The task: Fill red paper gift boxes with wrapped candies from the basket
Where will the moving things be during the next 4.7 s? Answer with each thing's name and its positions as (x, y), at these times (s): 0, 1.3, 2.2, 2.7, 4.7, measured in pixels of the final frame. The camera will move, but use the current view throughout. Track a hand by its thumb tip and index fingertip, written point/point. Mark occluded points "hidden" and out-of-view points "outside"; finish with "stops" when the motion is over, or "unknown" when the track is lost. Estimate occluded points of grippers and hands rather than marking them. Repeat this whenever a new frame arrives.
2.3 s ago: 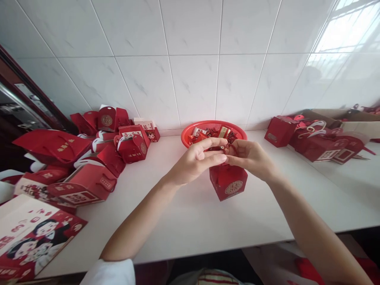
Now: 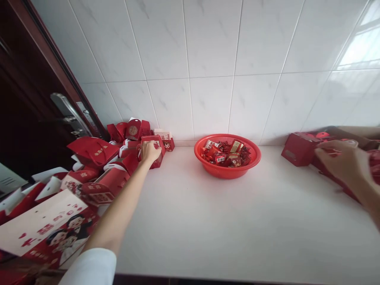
red gift box with gold emblem and cord handles: hidden (238, 201) (235, 196) (227, 203) (228, 199)
right hand: (317, 151)/(317, 151) (248, 180)/(241, 179) (255, 191)/(242, 175) (249, 200)/(234, 183) (233, 168)/(230, 153)

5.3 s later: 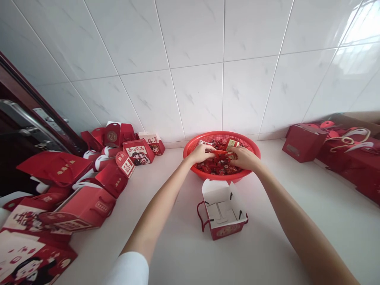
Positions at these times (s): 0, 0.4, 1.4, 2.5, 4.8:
handful of red wrapped candies: hidden (223, 148) (229, 145) (233, 149) (239, 145)
left hand: (215, 156)/(218, 154) (218, 149)/(215, 154) (206, 155)/(207, 157) (209, 147)/(210, 149) (211, 144)/(214, 142)
right hand: (229, 161)/(227, 154) (223, 155)/(225, 155) (222, 143)/(227, 146) (227, 142)/(230, 144) (240, 139)/(243, 139)

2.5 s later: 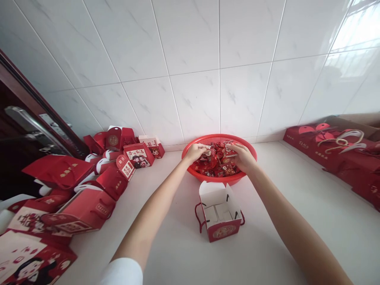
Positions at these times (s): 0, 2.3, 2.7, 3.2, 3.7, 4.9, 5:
handful of red wrapped candies: (230, 151) (235, 147) (236, 147) (242, 146) (241, 145) (233, 148) (231, 151)
left hand: (207, 149)/(209, 152) (210, 147)/(212, 145) (213, 156)/(209, 157) (213, 154)/(215, 144) unknown
right hand: (224, 145)/(227, 146) (237, 141)/(240, 141) (237, 141)/(239, 142) (245, 141)/(248, 142) (243, 141)/(246, 142) (231, 144)/(235, 144) (227, 147)/(230, 146)

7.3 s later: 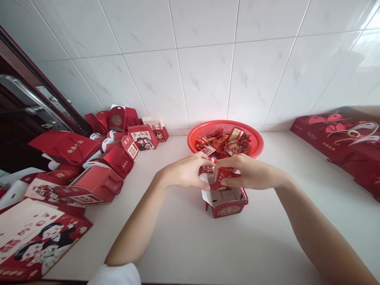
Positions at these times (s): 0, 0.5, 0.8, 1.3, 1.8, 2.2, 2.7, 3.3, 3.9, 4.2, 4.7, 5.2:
handful of red wrapped candies: (224, 176) (229, 173) (230, 171) (225, 180) (226, 193) (226, 193) (226, 193) (226, 193) hidden hidden hidden hidden
red and white wrapped candy: (207, 169) (207, 170) (207, 170) (207, 170) (209, 170) (218, 169) (226, 178) (222, 196) hidden hidden hidden hidden
left hand: (210, 189)/(217, 170) (212, 191)/(218, 169) (212, 190)/(218, 169) (210, 190)/(217, 174) (211, 190)/(221, 172) (219, 183)/(229, 170) (214, 187)/(216, 175) (214, 185)/(208, 183) (222, 187)/(225, 183) (221, 180)/(210, 174) (224, 186)/(214, 185) (227, 183)/(218, 188)
right hand: (223, 181)/(221, 183) (221, 183)/(231, 182) (221, 181)/(231, 177) (221, 181)/(222, 185) (225, 175)/(222, 176) (222, 178)/(225, 164) (232, 183)/(225, 176) (235, 175)/(226, 166) (241, 197)/(238, 191) (238, 193)/(238, 191) (240, 202)/(241, 198) (238, 191)/(238, 186)

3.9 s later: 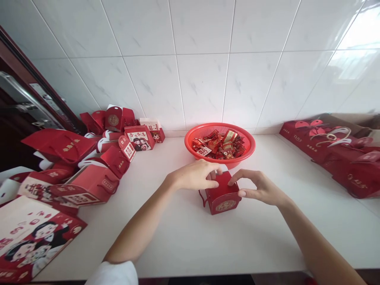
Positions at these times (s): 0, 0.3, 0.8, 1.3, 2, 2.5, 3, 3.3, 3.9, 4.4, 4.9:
red gift box with gold emblem and cord handles: (223, 194) (224, 193) (223, 198) (221, 195) (220, 189) stops
left hand: (218, 184)/(221, 181) (217, 178)/(206, 173) (219, 183)/(210, 183) (222, 179)/(215, 185) (220, 183)/(217, 179) (217, 177)/(215, 167) (217, 177)/(212, 163) (215, 176)/(209, 160) (214, 176)/(211, 164) (214, 177)/(210, 171) (211, 169)/(204, 160)
right hand: (235, 192)/(233, 187) (232, 189)/(233, 188) (234, 197)/(235, 194) (233, 187)/(233, 183) (232, 176)/(234, 184) (237, 175)/(241, 181) (234, 163)/(235, 168) (229, 163)/(231, 168) (238, 163)/(241, 168) (229, 177)/(230, 172) (231, 171)/(230, 167)

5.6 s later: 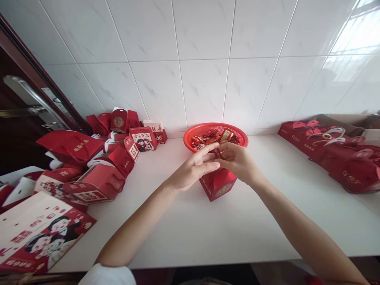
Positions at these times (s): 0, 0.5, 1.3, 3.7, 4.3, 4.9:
red gift box with gold emblem and cord handles: (218, 180) (223, 176) (226, 181) hidden hidden hidden
left hand: (222, 163)/(224, 142) (219, 166)/(216, 159) (221, 176)/(224, 167) (225, 189)/(227, 188) (225, 191)/(229, 191) (109, 120)/(107, 114)
right hand: (212, 161)/(215, 155) (216, 150)/(224, 147) (226, 168)/(227, 160) unknown

